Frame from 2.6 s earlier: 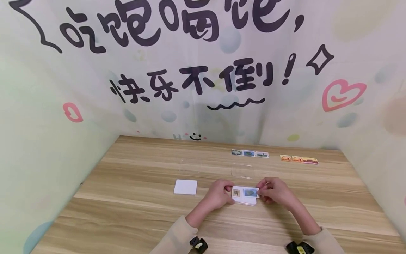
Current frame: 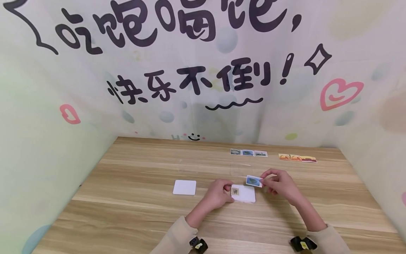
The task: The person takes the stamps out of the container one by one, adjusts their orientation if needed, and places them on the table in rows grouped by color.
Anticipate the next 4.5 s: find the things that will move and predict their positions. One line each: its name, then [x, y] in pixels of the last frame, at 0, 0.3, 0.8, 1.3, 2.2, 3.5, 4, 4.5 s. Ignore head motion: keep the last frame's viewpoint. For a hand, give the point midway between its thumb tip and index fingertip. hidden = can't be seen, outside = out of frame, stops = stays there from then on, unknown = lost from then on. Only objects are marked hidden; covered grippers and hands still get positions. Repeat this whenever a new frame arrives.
blue landscape stamp: [254, 181] [253, 180] [251, 178] [251, 176] [250, 173] [251, 169] [249, 166] [248, 165]
right hand: [260, 180] [259, 179] [257, 177] [257, 176] [256, 172] [257, 167] [255, 166] [254, 163]

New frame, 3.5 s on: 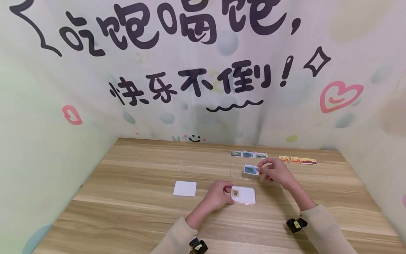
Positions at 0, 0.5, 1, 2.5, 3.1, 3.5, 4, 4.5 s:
blue landscape stamp: [251, 170] [250, 168] [248, 166] [246, 163] [245, 162] stops
right hand: [257, 169] [255, 167] [254, 165] [251, 162] [251, 160] [251, 160] stops

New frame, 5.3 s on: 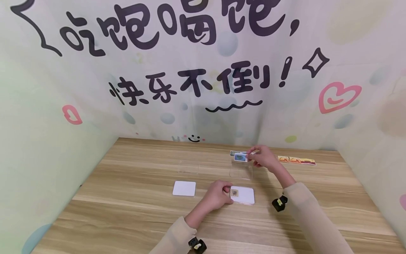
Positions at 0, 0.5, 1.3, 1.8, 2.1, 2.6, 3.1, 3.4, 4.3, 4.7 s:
blue landscape stamp: [240, 157] [240, 156] [237, 156] [236, 155] [236, 155] [234, 154] [232, 153] [231, 153] [229, 150] [227, 151]
right hand: [246, 155] [246, 155] [243, 154] [242, 153] [241, 153] [240, 152] [237, 151] [236, 151] [233, 148] [231, 149]

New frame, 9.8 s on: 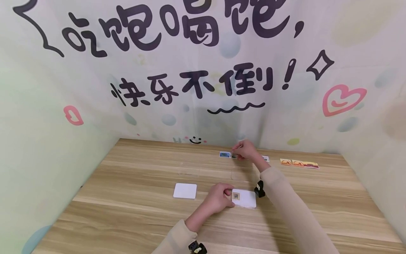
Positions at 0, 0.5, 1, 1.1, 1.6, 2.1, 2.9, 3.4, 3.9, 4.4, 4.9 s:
right hand: [232, 152] [233, 154] [234, 157] [234, 158] [235, 162] [236, 167] [238, 173] [239, 178] [239, 183] [239, 187] [239, 193]

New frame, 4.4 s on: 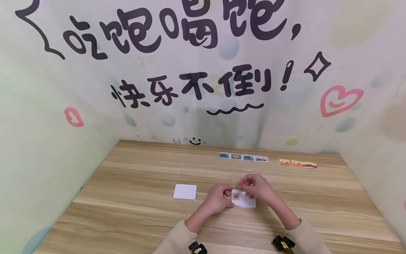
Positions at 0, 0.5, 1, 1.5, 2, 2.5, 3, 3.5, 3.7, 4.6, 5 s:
right hand: [238, 187] [238, 194] [237, 195] [237, 197] [238, 197] [238, 196] [237, 197] [239, 198] [239, 197] [241, 192] [241, 191]

